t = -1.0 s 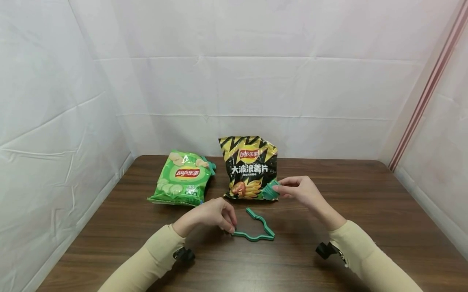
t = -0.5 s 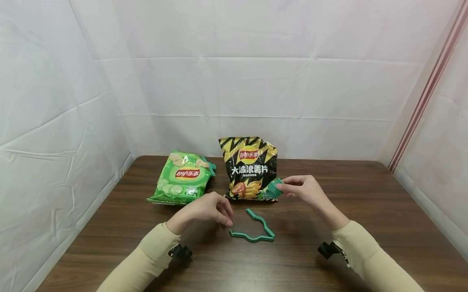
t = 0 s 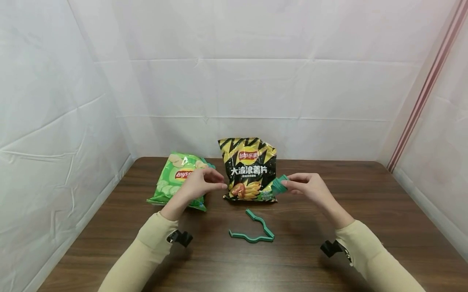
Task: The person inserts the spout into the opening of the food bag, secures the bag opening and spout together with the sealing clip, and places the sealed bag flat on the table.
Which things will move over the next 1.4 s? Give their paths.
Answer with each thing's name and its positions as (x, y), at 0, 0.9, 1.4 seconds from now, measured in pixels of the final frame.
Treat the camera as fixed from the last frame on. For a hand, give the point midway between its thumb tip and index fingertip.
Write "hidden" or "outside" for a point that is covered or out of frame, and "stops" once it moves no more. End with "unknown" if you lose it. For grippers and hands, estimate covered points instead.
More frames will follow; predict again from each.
left hand: (222, 181) (219, 145) (223, 144)

